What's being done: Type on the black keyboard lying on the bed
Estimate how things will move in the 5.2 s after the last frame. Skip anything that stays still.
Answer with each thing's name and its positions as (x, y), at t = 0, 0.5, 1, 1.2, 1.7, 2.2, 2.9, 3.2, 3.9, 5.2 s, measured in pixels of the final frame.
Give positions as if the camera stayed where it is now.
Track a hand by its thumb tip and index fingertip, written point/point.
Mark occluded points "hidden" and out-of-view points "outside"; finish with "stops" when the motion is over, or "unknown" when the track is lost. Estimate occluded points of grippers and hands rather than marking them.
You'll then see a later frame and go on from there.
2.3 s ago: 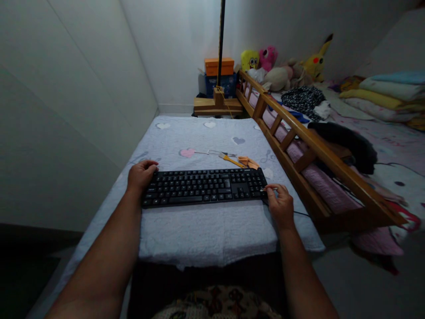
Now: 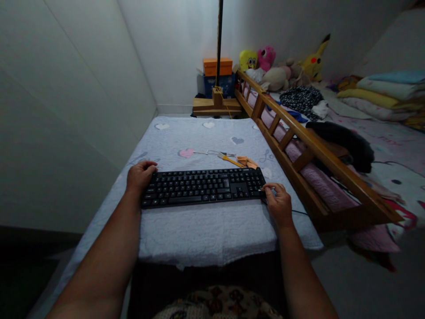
small thin cleaning swab: (264, 189) (265, 188) (263, 189) (261, 189) (259, 188) (258, 189) (254, 190) stops
right hand: (267, 188)/(263, 189) (268, 188)/(265, 189) (265, 188)/(262, 189) (263, 188)/(259, 189) (260, 188)/(256, 189) (260, 188)/(257, 189) (256, 189)/(252, 191) stops

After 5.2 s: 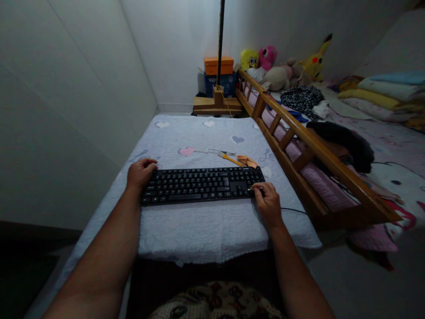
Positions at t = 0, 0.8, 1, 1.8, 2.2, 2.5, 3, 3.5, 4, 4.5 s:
small thin cleaning swab: (253, 189) (258, 188) (259, 187) (259, 187) (256, 188) (257, 188) (260, 187) (263, 188) (258, 188) (255, 189)
right hand: (256, 188)/(252, 191) (261, 187)/(257, 188) (262, 187)/(257, 188) (262, 187)/(258, 188) (258, 188)/(254, 189) (260, 187)/(256, 188) (263, 187)/(259, 188) (266, 187)/(262, 187) (261, 187)/(257, 188) (257, 187)/(253, 189)

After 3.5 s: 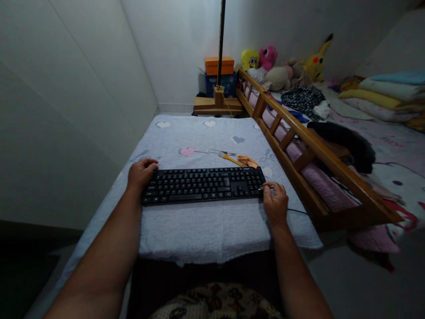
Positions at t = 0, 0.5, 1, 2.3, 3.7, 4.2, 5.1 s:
small thin cleaning swab: (264, 188) (259, 188) (255, 189) (264, 189) (264, 193) (263, 193) (257, 194)
right hand: (267, 187)/(263, 187) (262, 187)/(258, 188) (258, 187)/(254, 189) (267, 188)/(263, 188) (268, 190)/(264, 191) (265, 191)/(261, 192) (259, 192)/(256, 194)

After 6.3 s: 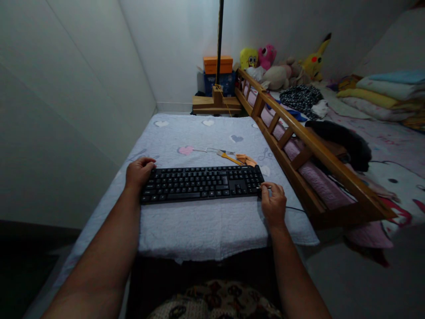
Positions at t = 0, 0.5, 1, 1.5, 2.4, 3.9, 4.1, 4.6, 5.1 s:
small thin cleaning swab: (262, 188) (263, 189) (261, 191) (255, 192) (252, 189) (251, 188) (254, 187) (252, 188) (257, 187)
right hand: (265, 187)/(260, 187) (266, 188)/(261, 188) (264, 188)/(260, 189) (257, 190)/(254, 192) (254, 189)/(249, 191) (255, 188)/(250, 189) (257, 187)/(252, 189) (254, 188)/(250, 189) (260, 187)/(255, 187)

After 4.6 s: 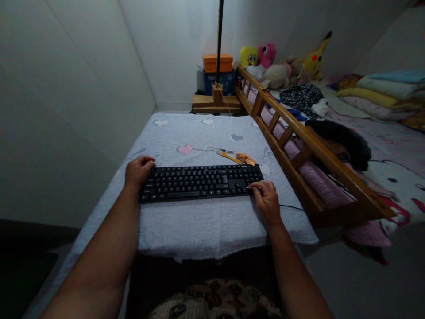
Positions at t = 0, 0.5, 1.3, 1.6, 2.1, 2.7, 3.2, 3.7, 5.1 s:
small thin cleaning swab: (252, 187) (257, 186) (262, 188) (262, 189) (263, 190) (268, 191) (267, 185) (263, 186) (266, 189)
right hand: (254, 187)/(249, 188) (260, 186)/(255, 186) (264, 186)/(260, 186) (265, 188)/(261, 188) (266, 188)/(263, 188) (271, 188)/(268, 188) (269, 185)/(265, 185) (266, 185)/(261, 185) (268, 188)/(265, 188)

